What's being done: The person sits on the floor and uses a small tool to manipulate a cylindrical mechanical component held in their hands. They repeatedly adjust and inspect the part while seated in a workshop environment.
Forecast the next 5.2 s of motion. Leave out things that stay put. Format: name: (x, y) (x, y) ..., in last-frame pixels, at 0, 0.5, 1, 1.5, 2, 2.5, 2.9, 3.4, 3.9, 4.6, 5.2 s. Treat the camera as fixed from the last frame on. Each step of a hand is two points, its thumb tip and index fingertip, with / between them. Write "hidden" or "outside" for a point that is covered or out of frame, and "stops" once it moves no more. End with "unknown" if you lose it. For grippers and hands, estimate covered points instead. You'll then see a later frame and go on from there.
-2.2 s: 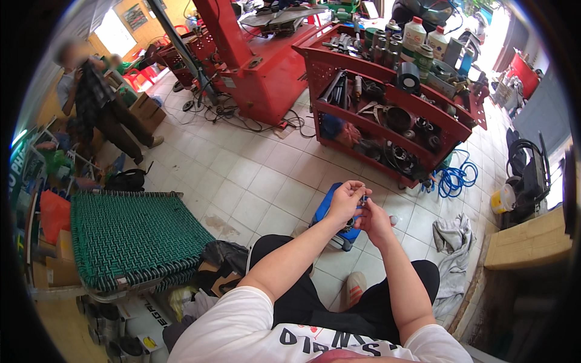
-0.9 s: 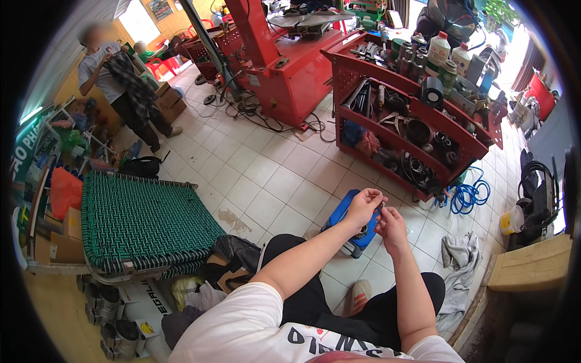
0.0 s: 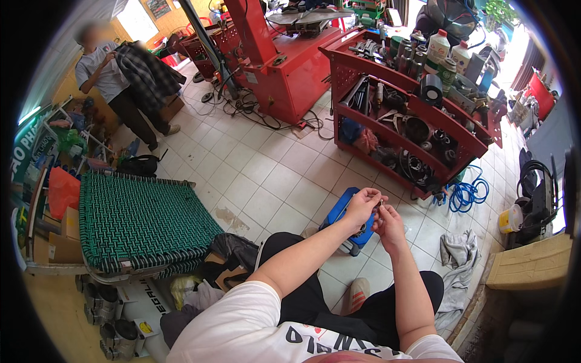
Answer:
left hand: (379, 194)/(379, 193) (380, 194)/(379, 193) (380, 195)/(380, 195) (383, 196)/(383, 196) (381, 195)/(381, 195) (380, 195)/(379, 194) (381, 195)/(380, 194) (380, 196)/(381, 196) (382, 197)/(382, 197) (376, 192)/(377, 192) (391, 222)/(392, 220)
right hand: (383, 206)/(380, 208) (386, 205)/(383, 208) (382, 206)/(378, 209) (375, 209)/(372, 214) (382, 206)/(378, 209) (384, 205)/(380, 210) (382, 206)/(379, 210) (381, 207)/(378, 211) (379, 208)/(378, 213) (385, 204)/(384, 208) (397, 209)/(390, 209)

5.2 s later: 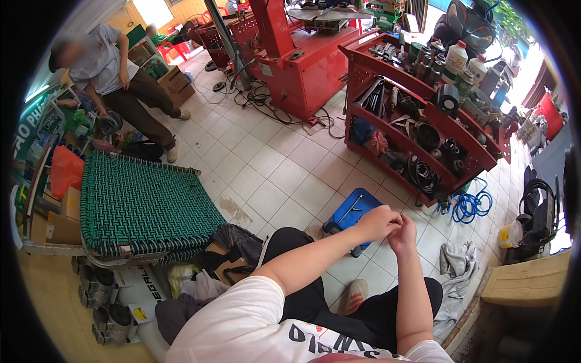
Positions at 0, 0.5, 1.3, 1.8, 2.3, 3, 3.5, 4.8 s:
cylindrical metal socket with toothed rim: hidden hidden hidden (363, 228) (363, 228) (363, 228) (363, 228) (395, 211)
left hand: (398, 226)/(399, 225) (394, 231)/(396, 229) (373, 243)/(372, 241) (374, 256)/(371, 255) (372, 260)/(369, 258) (374, 261)/(372, 258) (378, 261)/(373, 260) (386, 208)/(389, 201)
right hand: (404, 214)/(397, 213) (397, 212)/(389, 210) (392, 216)/(389, 220) (380, 208)/(379, 213) (367, 210)/(370, 217) (374, 208)/(374, 210) (375, 204)/(373, 206) (386, 211)/(393, 206)

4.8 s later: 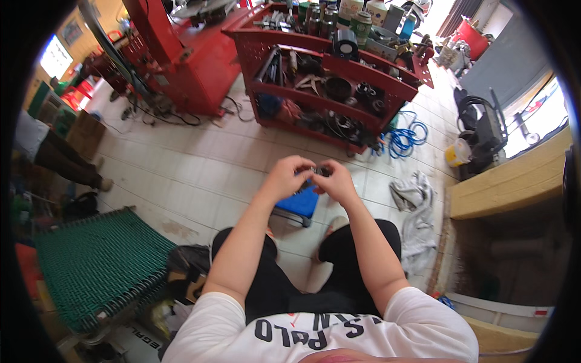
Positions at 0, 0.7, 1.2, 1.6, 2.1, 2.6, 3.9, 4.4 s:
left hand: (309, 173)/(311, 166) (308, 174)/(301, 181) (309, 177)/(306, 177) (306, 171)/(302, 175) (301, 163)/(301, 174) (305, 167)/(305, 170) (302, 167)/(301, 179) (309, 171)/(307, 174)

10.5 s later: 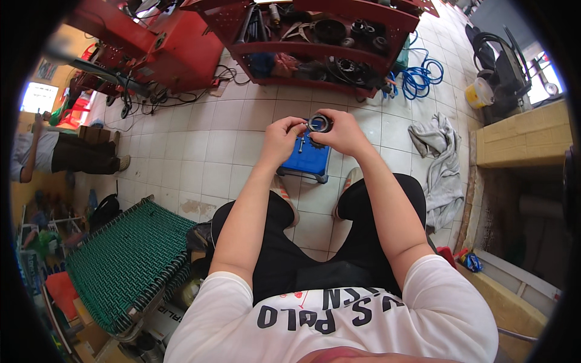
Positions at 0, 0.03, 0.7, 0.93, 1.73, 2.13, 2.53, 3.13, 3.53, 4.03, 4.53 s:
left hand: (303, 126)/(305, 123) (303, 126)/(305, 123) (299, 121)/(299, 130) (293, 115)/(300, 125) (300, 117)/(302, 124) (297, 116)/(300, 130) (299, 117)/(303, 134) (298, 118)/(299, 128) (297, 116)/(298, 133) (300, 120)/(300, 127) (299, 119)/(301, 122)
right hand: (315, 135)/(319, 119) (316, 135)/(318, 119) (313, 137)/(315, 116) (313, 137)/(314, 115) (312, 135)/(316, 112) (309, 140)/(314, 117) (308, 140)/(313, 117) (304, 139)/(310, 114) (305, 138)/(310, 113) (309, 134)/(313, 112) (310, 133)/(314, 110)

